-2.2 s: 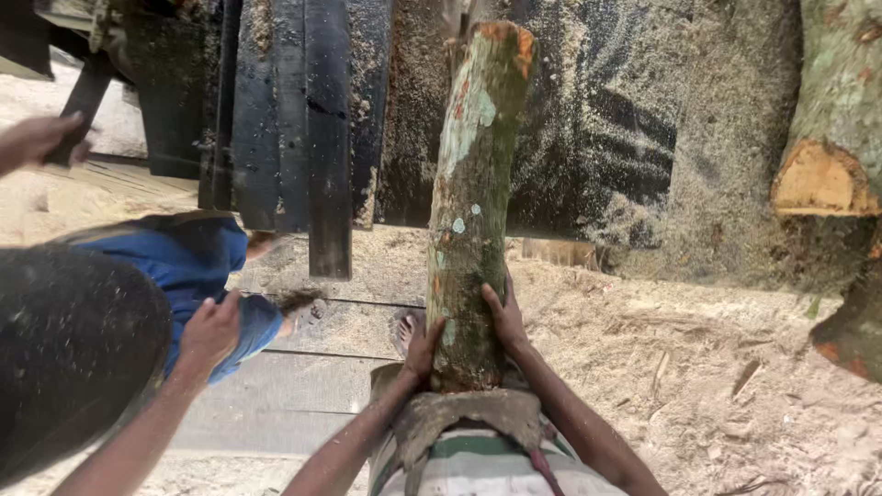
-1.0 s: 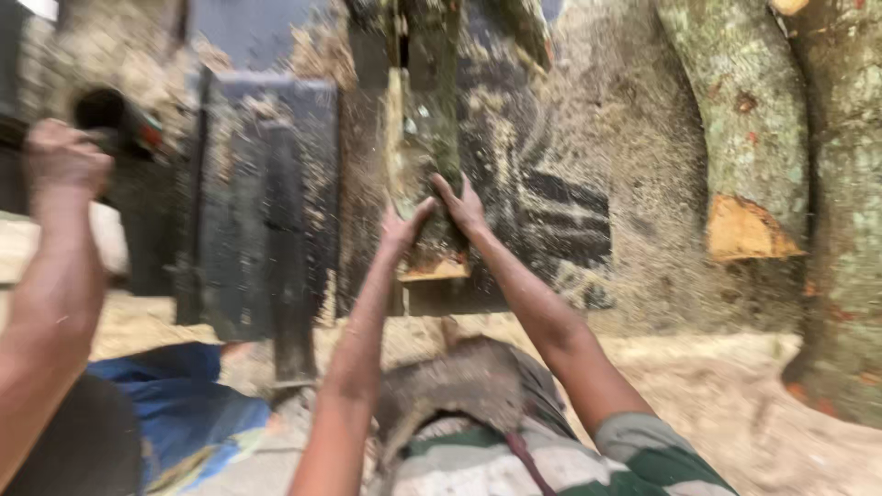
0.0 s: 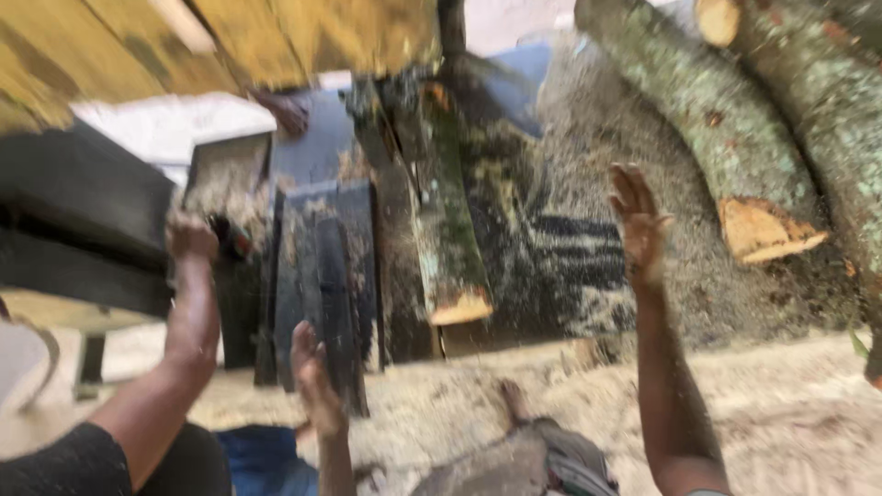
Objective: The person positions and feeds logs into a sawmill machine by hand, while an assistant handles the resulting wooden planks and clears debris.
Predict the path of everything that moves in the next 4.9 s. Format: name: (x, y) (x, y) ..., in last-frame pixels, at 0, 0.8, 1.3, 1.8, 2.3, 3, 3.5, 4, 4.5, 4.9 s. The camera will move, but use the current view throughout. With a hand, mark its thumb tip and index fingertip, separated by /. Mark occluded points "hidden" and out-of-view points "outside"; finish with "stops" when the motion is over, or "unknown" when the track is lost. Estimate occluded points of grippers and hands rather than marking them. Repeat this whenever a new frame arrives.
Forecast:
short mossy log: (448, 207) (432, 224) (426, 218) (459, 150) (430, 179) (438, 265) (491, 355) (516, 325) (517, 346) (478, 386)
thick dark spacer board: (338, 310) (338, 310) (338, 310) (338, 310) (338, 310) (338, 310) (312, 400) (394, 417) (313, 450) (313, 450)
left hand: (329, 352)/(304, 332) (429, 321)/(425, 306) (419, 293)/(415, 275) (351, 366)/(343, 352) (172, 333)/(163, 341) outside outside outside (475, 464)/(484, 472) (444, 489)/(481, 487)
right hand: (659, 219)/(630, 167) (460, 273)/(485, 253) (455, 247)/(481, 230) (469, 168)/(486, 151) (492, 250)/(476, 229) (443, 297)/(473, 253) (481, 449)/(527, 391) (401, 442)/(416, 410) (508, 373)/(506, 352) (487, 447)/(507, 414)

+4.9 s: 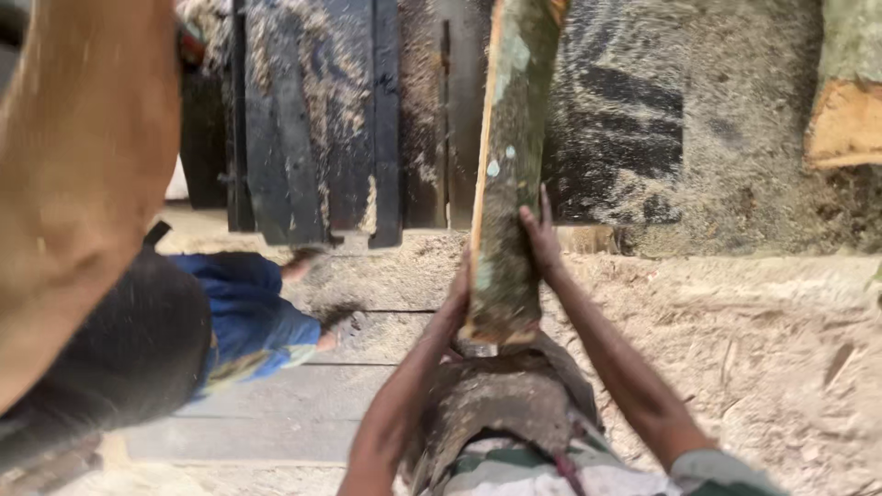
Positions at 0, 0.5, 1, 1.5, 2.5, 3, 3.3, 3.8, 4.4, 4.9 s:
short mossy log: (514, 165) (453, 224) (478, 188) (469, 122) (440, 43) (455, 30) (458, 26) outside hidden hidden
left hand: (471, 248)/(502, 254) (413, 324)/(445, 324) (426, 288)/(440, 306) (493, 236)/(423, 178) (421, 159)/(412, 121) (428, 118)/(416, 78) (417, 89)/(406, 47) (447, 296)/(434, 292) outside outside
right hand: (525, 212)/(545, 190) (455, 289)/(482, 255) (482, 251)/(508, 225) (448, 184)/(489, 167) (488, 110)/(483, 107) (547, 76)/(509, 75) (587, 169)/(577, 168) (560, 149)/(574, 131) (561, 82)/(569, 72) (538, 180)/(533, 163)

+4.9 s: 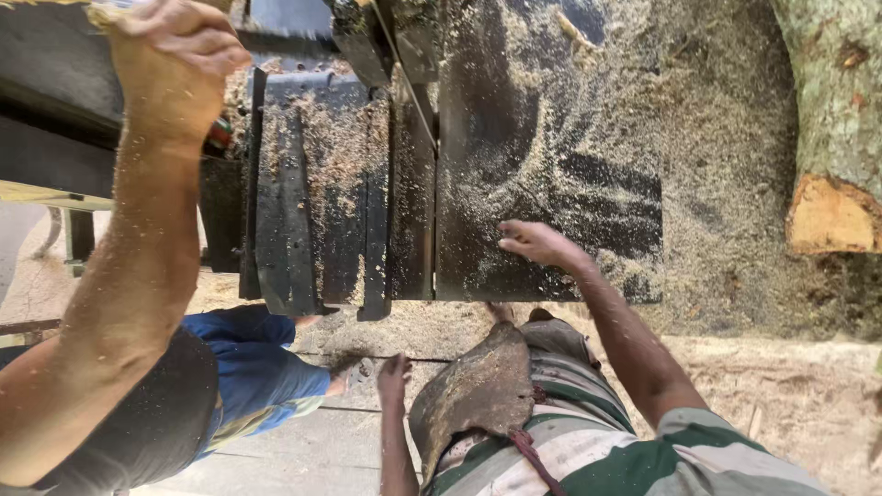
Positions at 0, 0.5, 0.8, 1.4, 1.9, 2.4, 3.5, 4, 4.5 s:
short mossy log: hidden (558, 154) (514, 214) (459, 309) (447, 279) (438, 241) (429, 165) (428, 110) (492, 179)
left hand: (222, 13)/(241, 29) (391, 399)/(397, 401) (424, 383)/(423, 376) (464, 423)/(464, 414) (450, 385)/(460, 389) (448, 346)/(453, 353) (440, 278)/(430, 247) (429, 240)/(421, 207) (432, 320)/(416, 318)
right hand: (503, 243)/(500, 227) (545, 187)/(591, 155) (496, 297)/(524, 262) (476, 423)/(486, 387) (463, 386)/(478, 353) (455, 344)/(472, 317) (463, 235)/(468, 218) (469, 137)/(471, 125) (467, 103)/(479, 84)

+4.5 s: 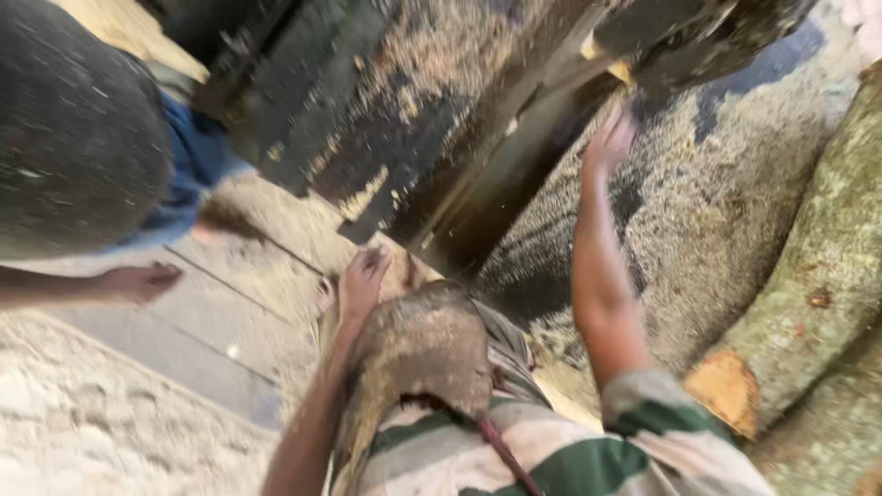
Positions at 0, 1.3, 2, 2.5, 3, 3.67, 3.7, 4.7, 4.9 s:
short mossy log: (627, 41) (627, 41) (627, 41) (565, 177) (404, 204) (420, 127) (429, 123) (550, 49) (675, 10)
thick dark spacer board: (420, 145) (445, 120) (459, 109) (437, 85) stops
thin dark spacer board: (328, 96) (340, 24) (418, 99) (400, 80) stops
left hand: (393, 251)/(378, 234) (327, 129)/(282, 78) (322, 199)/(326, 192) (310, 217)/(303, 220) (303, 304)/(306, 298) (356, 224)/(357, 229) (361, 220)/(361, 225) (397, 248)/(395, 242) (369, 240)/(366, 239)
right hand: (604, 99)/(628, 94) (409, 139)/(472, 145) (422, 145)/(464, 144) (522, 184)/(579, 193) (339, 246)/(389, 236) (407, 160)/(442, 147) (412, 156)/(447, 143) (522, 119)/(543, 103) (548, 156)/(564, 137)

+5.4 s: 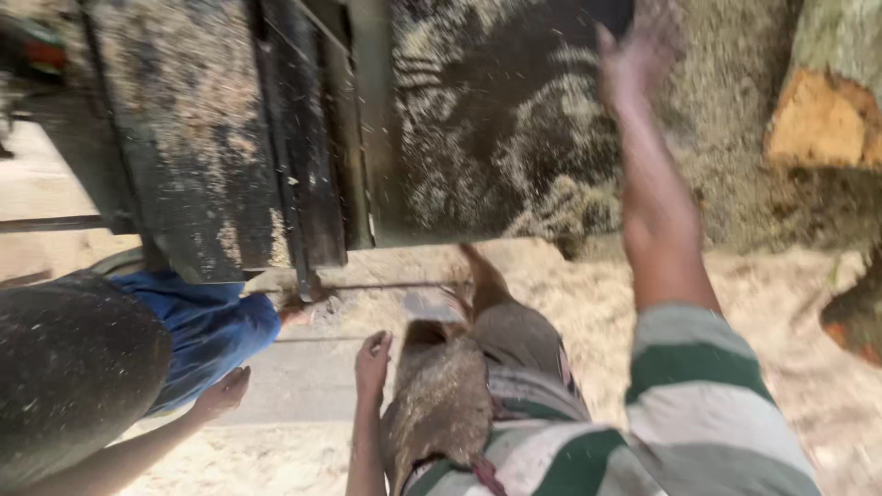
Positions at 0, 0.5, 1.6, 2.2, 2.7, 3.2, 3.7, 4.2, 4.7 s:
left hand: (392, 332)/(388, 329) (434, 275)/(445, 273) (604, 190)/(616, 166) (657, 126)/(664, 76) (594, 98)/(598, 72) (555, 177)/(552, 158) (430, 195)/(441, 199) (428, 227)/(433, 219) (484, 255)/(472, 252)
right hand: (600, 29)/(651, 1) (583, 180)/(585, 174) (633, 126)/(614, 102) (652, 81)/(641, 53) (605, 93)/(588, 70) (593, 115)/(593, 76) outside outside outside

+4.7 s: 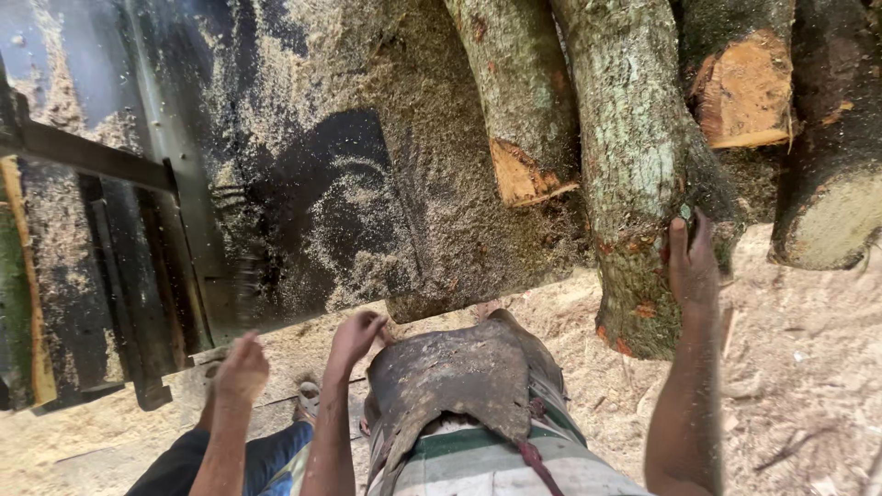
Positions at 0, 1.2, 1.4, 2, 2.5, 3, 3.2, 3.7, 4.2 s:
long lichen-covered log: (631, 138) (631, 138) (590, 84) (639, 83) (655, 92) (630, 97) (638, 97) (648, 96) (597, 118)
left hand: (385, 315)/(380, 315) (466, 319)/(454, 312) (460, 319)/(448, 298) (550, 254)/(531, 217) (714, 299)/(699, 245) (693, 260)/(695, 212) (681, 286)/(687, 239) (661, 305)/(679, 255) (628, 308)/(643, 269)
right hand: (681, 223)/(704, 206) (582, 226)/(577, 236) (621, 213)/(608, 222) (692, 233)/(671, 234) (693, 234)/(650, 221) (686, 242)/(664, 221) (682, 241)/(653, 216) (687, 225)/(635, 225) (659, 241)/(617, 251)

